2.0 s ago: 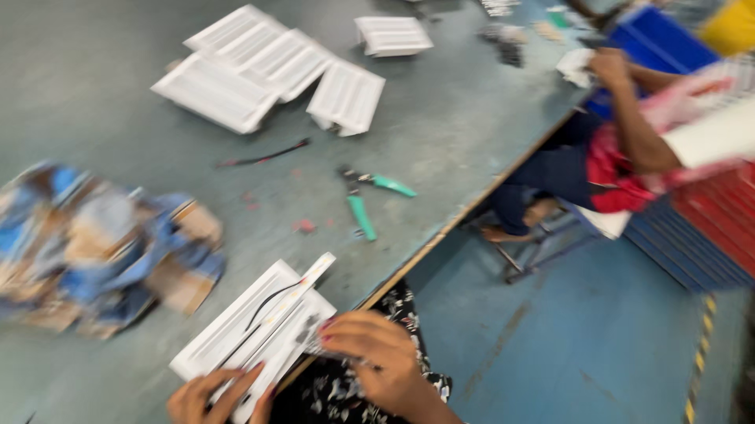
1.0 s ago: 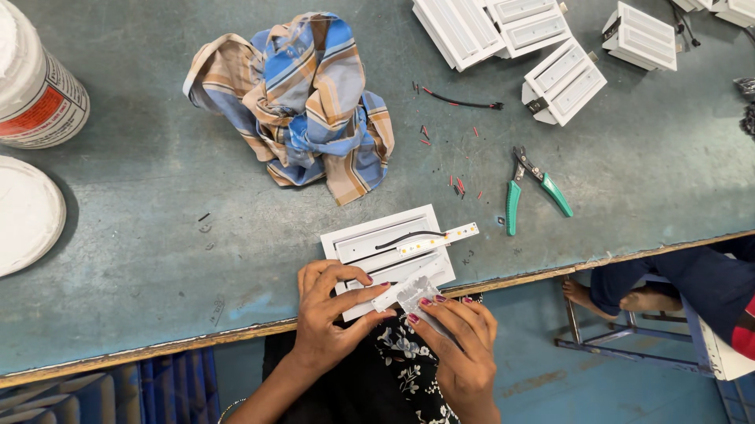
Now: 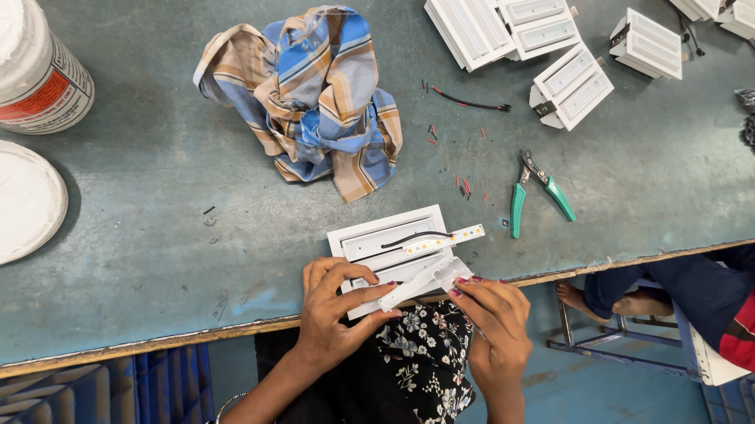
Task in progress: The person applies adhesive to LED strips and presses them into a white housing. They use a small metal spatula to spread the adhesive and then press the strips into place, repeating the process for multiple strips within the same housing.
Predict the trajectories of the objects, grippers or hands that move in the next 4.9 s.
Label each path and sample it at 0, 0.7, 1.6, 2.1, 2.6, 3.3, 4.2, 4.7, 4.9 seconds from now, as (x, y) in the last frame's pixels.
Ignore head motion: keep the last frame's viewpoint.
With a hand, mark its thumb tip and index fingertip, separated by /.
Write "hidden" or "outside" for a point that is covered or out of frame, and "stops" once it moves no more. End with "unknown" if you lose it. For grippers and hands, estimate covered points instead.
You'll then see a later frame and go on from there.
flat metal spatula: (455, 278) (433, 297) (419, 305) (427, 296) (453, 302) (97, 253) hidden hidden hidden
white LED strip with wire: (416, 284) (415, 285) (416, 288) (415, 289) (420, 285) hidden hidden (368, 261) (369, 266)
left hand: (398, 319)/(391, 286) (401, 319)/(394, 286) (400, 322)/(395, 288) (401, 325)/(395, 288) (404, 325)/(399, 289) (419, 303)/(409, 267) (365, 292)/(364, 271) (343, 283)/(344, 259) (350, 295)/(349, 269)
right hand: (476, 311)/(455, 291) (460, 329)/(442, 312) (446, 339)/(427, 322) (456, 328)/(433, 311) (487, 333)/(474, 315) (188, 214)/(188, 186) unknown

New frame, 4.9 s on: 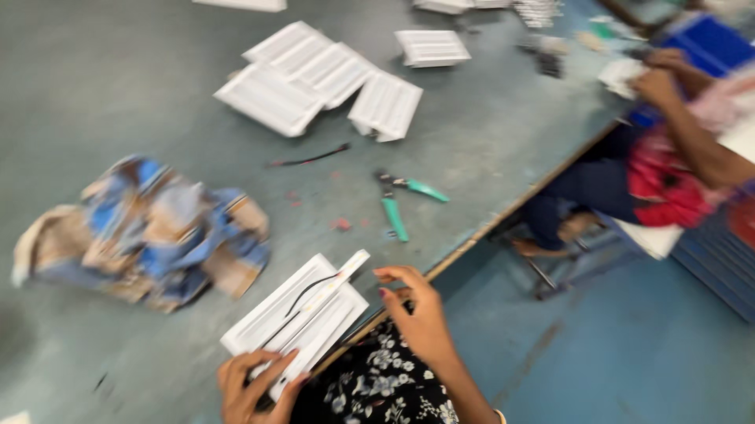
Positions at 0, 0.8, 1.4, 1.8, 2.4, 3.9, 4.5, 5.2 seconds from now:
white LED strip with wire: (309, 336) (325, 328) (320, 331) (316, 334) (311, 332) (308, 325) stops
left hand: (305, 373)/(289, 350) (311, 371)/(296, 348) (307, 372)/(290, 348) (295, 378)/(275, 354) (281, 361)/(240, 345) (281, 373)/(270, 350) (275, 377)/(262, 357) (269, 380)/(256, 359)
right hand: (383, 291)/(380, 273) (368, 307)/(358, 294) (363, 303)/(355, 298) (357, 303)/(350, 300) (354, 302)/(347, 298) (348, 294)/(353, 301) (349, 298)/(355, 307) (341, 294)/(350, 302)

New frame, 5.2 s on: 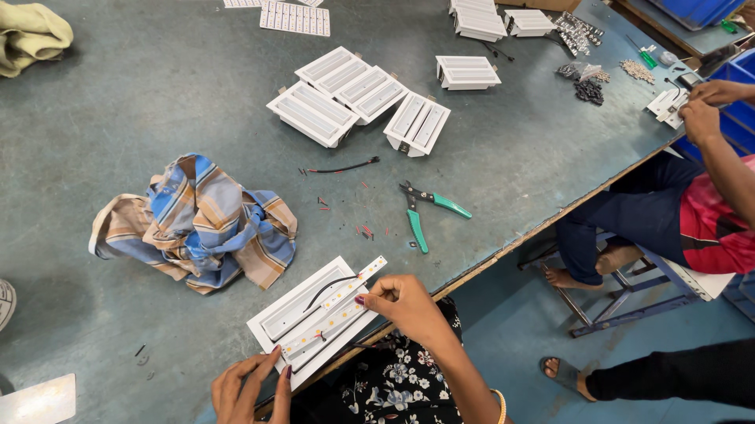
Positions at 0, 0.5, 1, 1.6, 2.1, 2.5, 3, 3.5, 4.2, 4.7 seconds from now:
white LED strip with wire: (322, 329) (321, 328) (322, 327) (333, 324) stops
left hand: (285, 377)/(275, 354) (283, 371)/(275, 353) (283, 365)/(275, 349) (294, 367)/(285, 349) (313, 376)/(294, 356) (310, 378)/(295, 357) (309, 380)/(296, 359) (302, 383)/(294, 357) (308, 368)/(299, 358) (302, 369)/(297, 352)
right hand: (360, 300)/(369, 309) (357, 298)/(371, 308) (357, 296)/(371, 308) (373, 293)/(383, 306) (370, 295)/(387, 302) (372, 301)/(378, 301) (377, 328)/(376, 308) (375, 317)/(375, 305) (383, 315)/(378, 304) (376, 311)/(373, 299)

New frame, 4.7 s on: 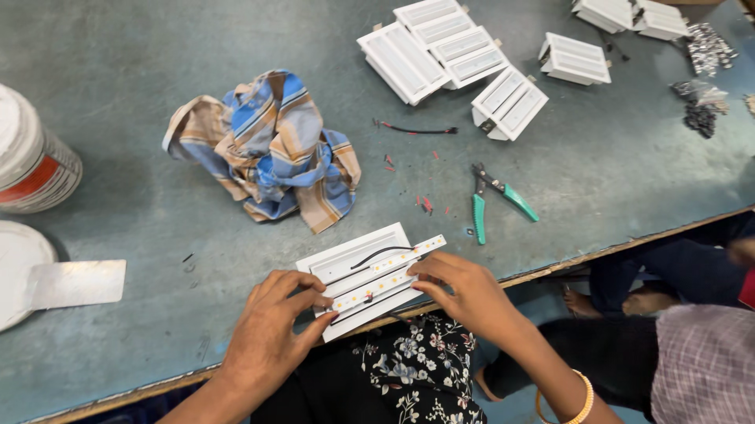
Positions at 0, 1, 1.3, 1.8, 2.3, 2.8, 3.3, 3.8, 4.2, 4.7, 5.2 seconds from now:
left hand: (329, 320)/(327, 302) (329, 312)/(324, 296) (330, 313)/(324, 293) (326, 318)/(325, 296) (329, 318)/(323, 303) (338, 316)/(330, 302) (336, 318)/(329, 305) (336, 318)/(330, 301) (338, 321)/(333, 305) (343, 319)/(331, 305) (348, 314)/(334, 303)
right hand: (415, 286)/(414, 273) (409, 286)/(405, 275) (410, 285)/(406, 276) (409, 285)/(405, 277) (411, 284)/(406, 273) (416, 284)/(410, 271) (413, 283)/(408, 269) (416, 283)/(410, 273) (417, 288)/(414, 278) (422, 287)/(412, 273) (408, 296)/(395, 278)

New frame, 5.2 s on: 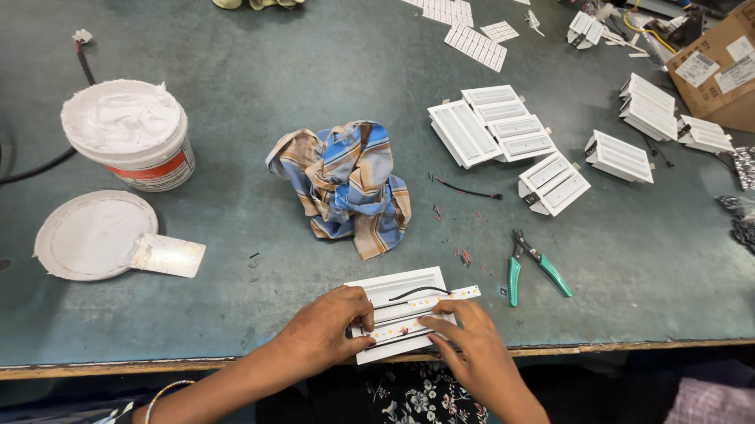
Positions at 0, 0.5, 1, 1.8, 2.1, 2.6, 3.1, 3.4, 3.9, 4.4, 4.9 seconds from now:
white LED strip with wire: (403, 329) (401, 330) (399, 331) (405, 330) (403, 330) (402, 339) (402, 348) (403, 346) (403, 350) stops
white light housing: (400, 313) (400, 313) (400, 313) (399, 308) (400, 308) (403, 317) (403, 324) (404, 323) (404, 325) stops
left hand: (373, 344)/(363, 330) (366, 349)/(364, 332) (381, 366)/(382, 334) (399, 368)/(392, 328) (393, 366)/(391, 328) (390, 373)/(389, 335) (392, 383)/(392, 348) (392, 382)/(392, 343) (392, 386)/(386, 356) (396, 389)/(392, 358) (399, 390)/(393, 354)
right hand: (433, 340)/(424, 320) (430, 340)/(418, 323) (438, 349)/(417, 324) (426, 370)/(443, 348) (425, 364)/(428, 351) (386, 391)/(379, 384) (378, 398)/(373, 419) (380, 384)/(370, 397) (386, 391)/(381, 400) (394, 392)/(396, 389) (395, 384)/(386, 395)

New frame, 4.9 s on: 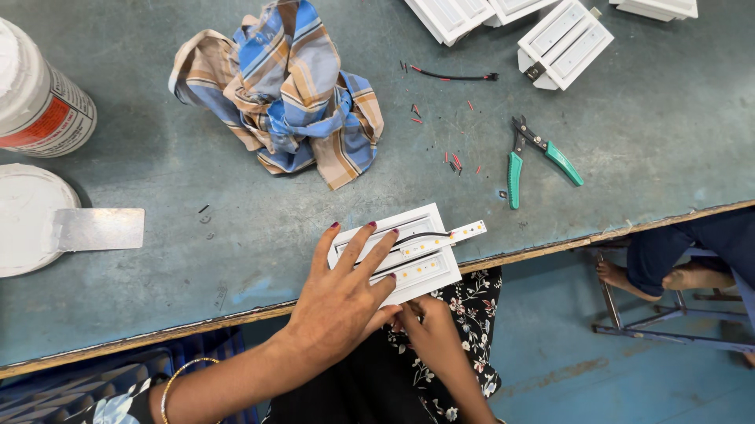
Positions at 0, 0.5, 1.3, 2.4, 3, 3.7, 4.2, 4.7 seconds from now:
flat metal spatula: (99, 228) (99, 228) (99, 228) (118, 205) (453, 275) (420, 277) (427, 278) (429, 275)
white light housing: (394, 259) (393, 261) (401, 263) (409, 263) (400, 260) stops
left hand: (398, 314)/(387, 280) (379, 324)/(354, 244) (384, 311)/(360, 234) (395, 307)/(378, 231) (384, 317)/(374, 249) stops
right hand: (399, 301)/(392, 311) (393, 299)/(389, 306) (426, 339)/(445, 345) (139, 239)/(134, 182) (470, 294)/(472, 259) (441, 285)/(435, 267) (452, 285)/(445, 268) (452, 285)/(447, 266)

